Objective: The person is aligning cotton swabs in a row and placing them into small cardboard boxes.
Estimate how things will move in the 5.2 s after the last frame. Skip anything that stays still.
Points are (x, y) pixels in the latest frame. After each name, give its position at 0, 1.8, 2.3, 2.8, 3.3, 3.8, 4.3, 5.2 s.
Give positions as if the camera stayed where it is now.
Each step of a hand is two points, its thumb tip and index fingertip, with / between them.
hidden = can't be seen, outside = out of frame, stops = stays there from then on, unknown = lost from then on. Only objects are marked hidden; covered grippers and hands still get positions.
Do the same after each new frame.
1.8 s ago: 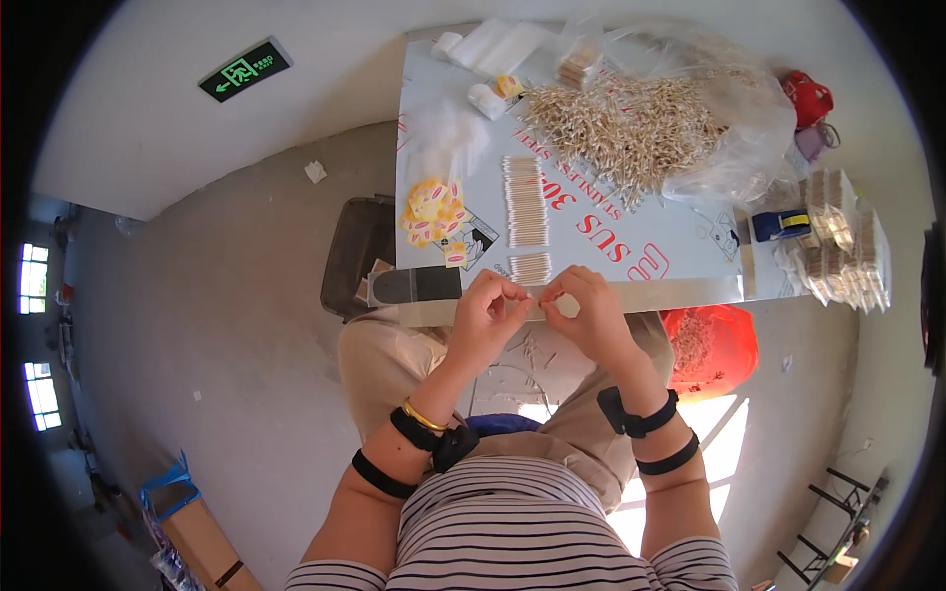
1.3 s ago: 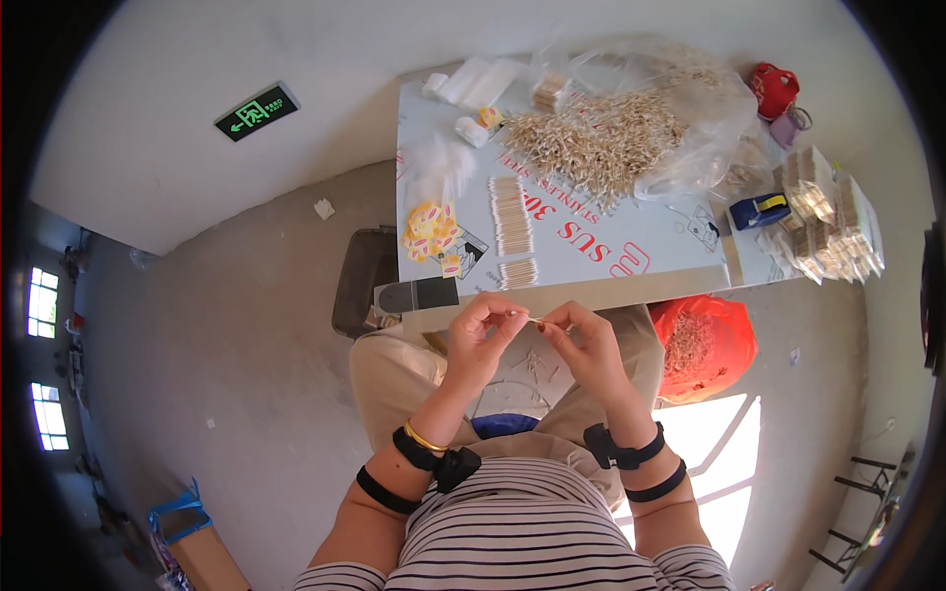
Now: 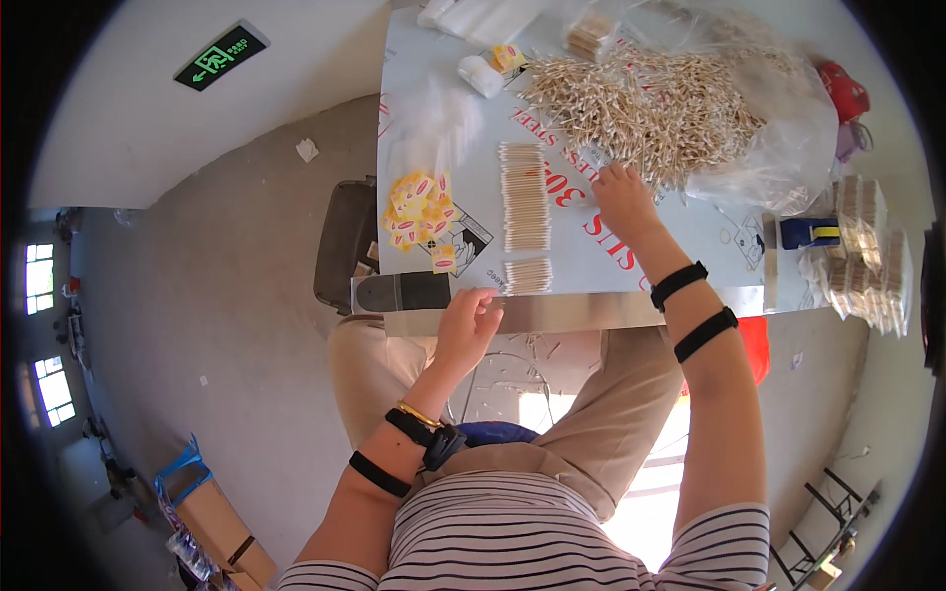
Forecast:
left hand: (500, 313)/(494, 294) (501, 296)/(494, 261) (516, 332)/(511, 301) (490, 341)/(484, 316) (468, 341)/(461, 316) (488, 356)/(478, 316) (497, 352)/(476, 294) (503, 385)/(485, 314)
right hand: (605, 200)/(601, 196) (568, 281)/(560, 260) (561, 309)/(566, 275) (553, 312)/(556, 285) (542, 298)/(544, 273) (547, 298)/(546, 276) (550, 320)/(546, 299) (541, 299)/(526, 280)

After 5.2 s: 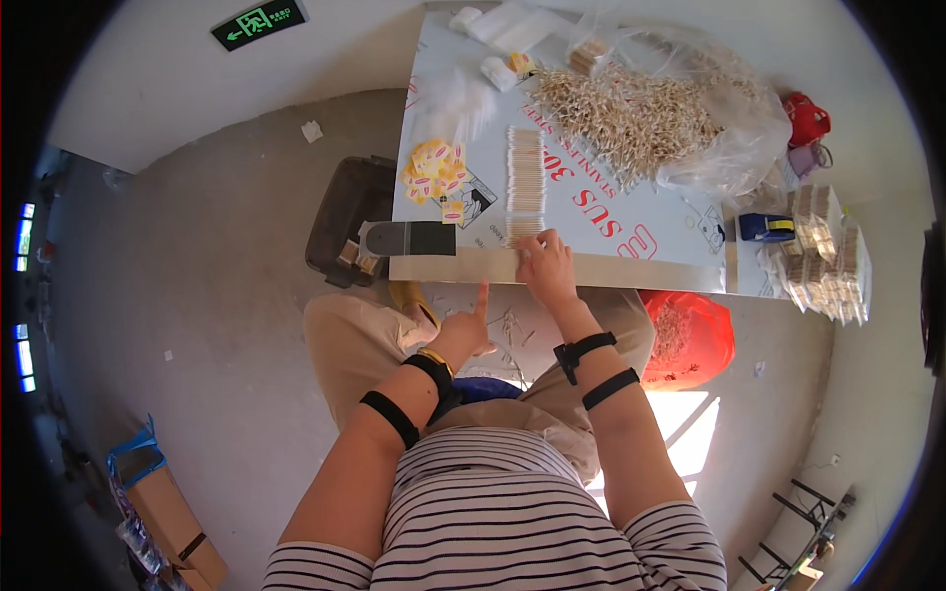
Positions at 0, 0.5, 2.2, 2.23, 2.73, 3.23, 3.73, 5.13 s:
left hand: (489, 350)/(478, 279) (495, 351)/(482, 279) (505, 304)/(490, 257) (506, 295)/(490, 250) (508, 260)/(494, 220) (510, 270)/(492, 227) (520, 268)/(494, 224) (512, 256)/(508, 219)
right hand: (532, 263)/(520, 245) (534, 257)/(525, 241) (544, 239)/(538, 215) (544, 240)/(538, 215) (536, 241)/(531, 219) (533, 245)/(527, 224) (522, 264)/(535, 226) (503, 266)/(525, 226)

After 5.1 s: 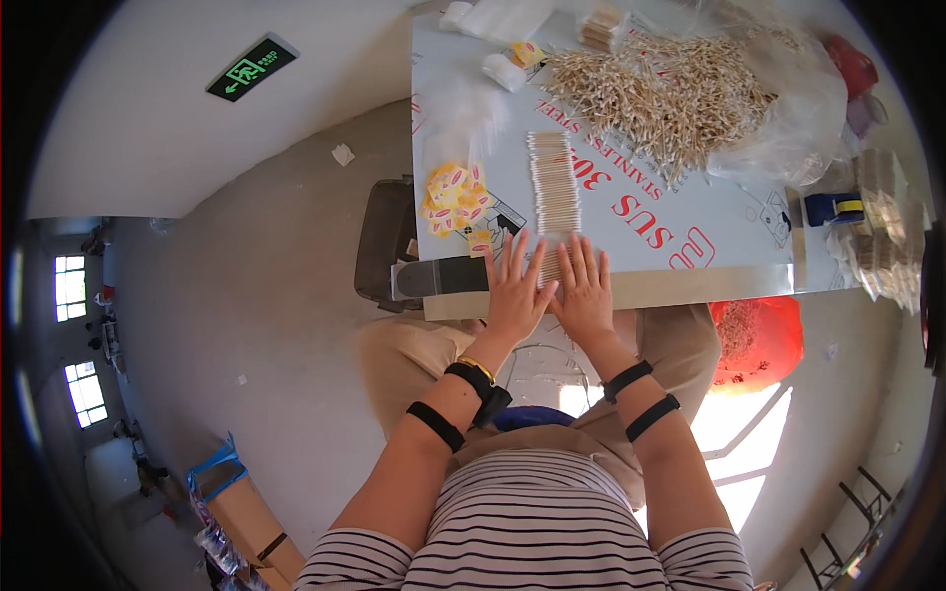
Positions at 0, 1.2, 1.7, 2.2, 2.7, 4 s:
small batch of aligned cotton swabs: (550, 266) (478, 272) (481, 272) (482, 274) (478, 272) (473, 268)
yellow and pink paper label: (480, 242) (446, 277) (472, 276) (470, 273) (470, 274) (464, 269)
left hand: (550, 280)/(540, 240) (440, 274)/(438, 273) (474, 273)/(461, 265) (475, 275)/(465, 259) (423, 295)/(424, 254) (447, 314)/(447, 291)
right hand: (544, 289)/(562, 242) (469, 296)/(490, 248) (471, 298)/(489, 250) (471, 298)/(483, 251) (469, 297)/(482, 249) (469, 287)/(478, 245)

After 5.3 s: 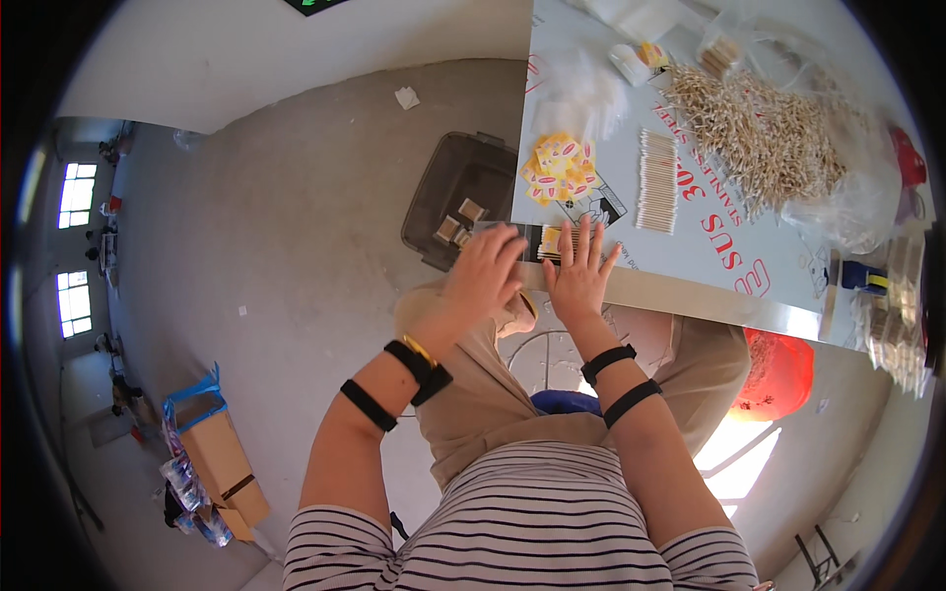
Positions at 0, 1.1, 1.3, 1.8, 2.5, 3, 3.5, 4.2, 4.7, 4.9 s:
small batch of aligned cotton swabs: (556, 242) (549, 245) (548, 245) (545, 244) (541, 242) (538, 243) (536, 243) (534, 243) stops
yellow and pink paper label: (551, 241) (541, 242) (539, 242) (538, 241) (537, 240) (537, 239) hidden hidden (519, 244) (519, 244)
left hand: (521, 292)/(526, 256) (514, 265)/(518, 226) (515, 264)/(520, 225) (514, 265)/(520, 224) (522, 243)/(507, 242) (527, 239)/(503, 232) (518, 238)/(493, 225) (522, 237)/(499, 228) (466, 223)/(459, 224) (484, 230)/(489, 245)

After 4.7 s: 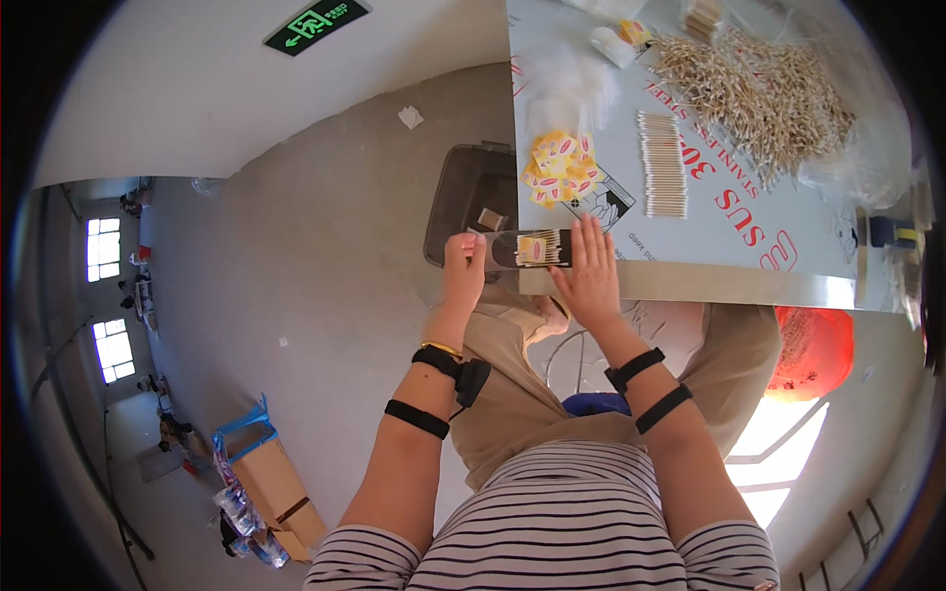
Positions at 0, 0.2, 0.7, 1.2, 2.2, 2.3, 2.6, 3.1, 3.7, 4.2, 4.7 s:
small clear plastic bag: (506, 250) (517, 251) (527, 253) stops
left hand: (480, 236)/(475, 237) (500, 239)/(508, 253) (518, 238)/(528, 252) (517, 237)/(524, 251) (512, 242)/(519, 248) (509, 241)/(518, 250) (512, 232)/(523, 246) (513, 232)/(520, 242) (509, 232)/(520, 245) (507, 231)/(518, 237) (521, 238)/(518, 239)

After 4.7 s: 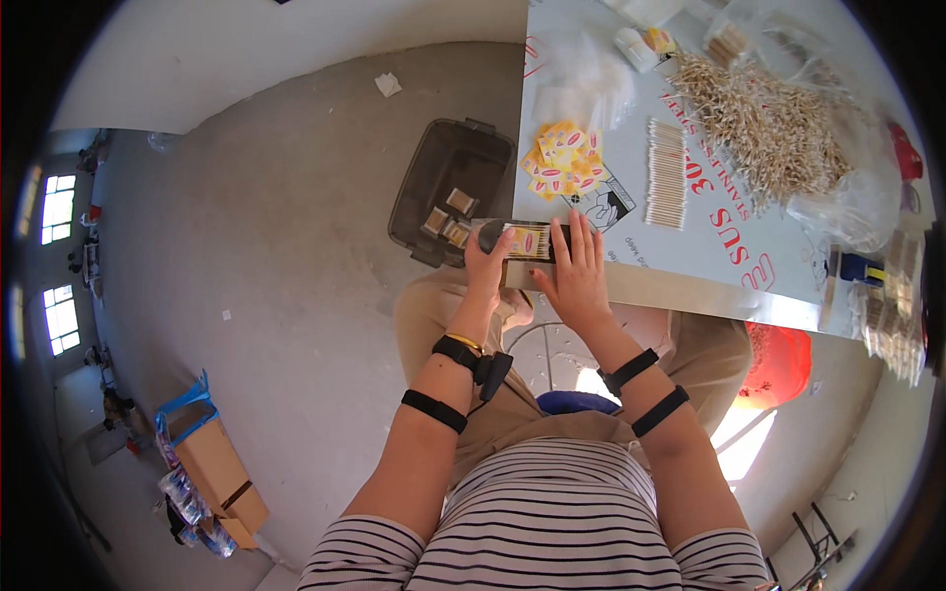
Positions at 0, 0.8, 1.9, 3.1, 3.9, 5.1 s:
left hand: (505, 226)/(499, 226) (513, 233)/(499, 225) (501, 228)/(502, 228) (620, 242)/(625, 219) (618, 242)/(624, 220) (661, 339)/(655, 336)
right hand: (532, 271)/(558, 219) (527, 296)/(540, 243) (529, 272)/(555, 220) (645, 254)/(655, 221) (651, 241)/(654, 220) (680, 345)/(679, 337)

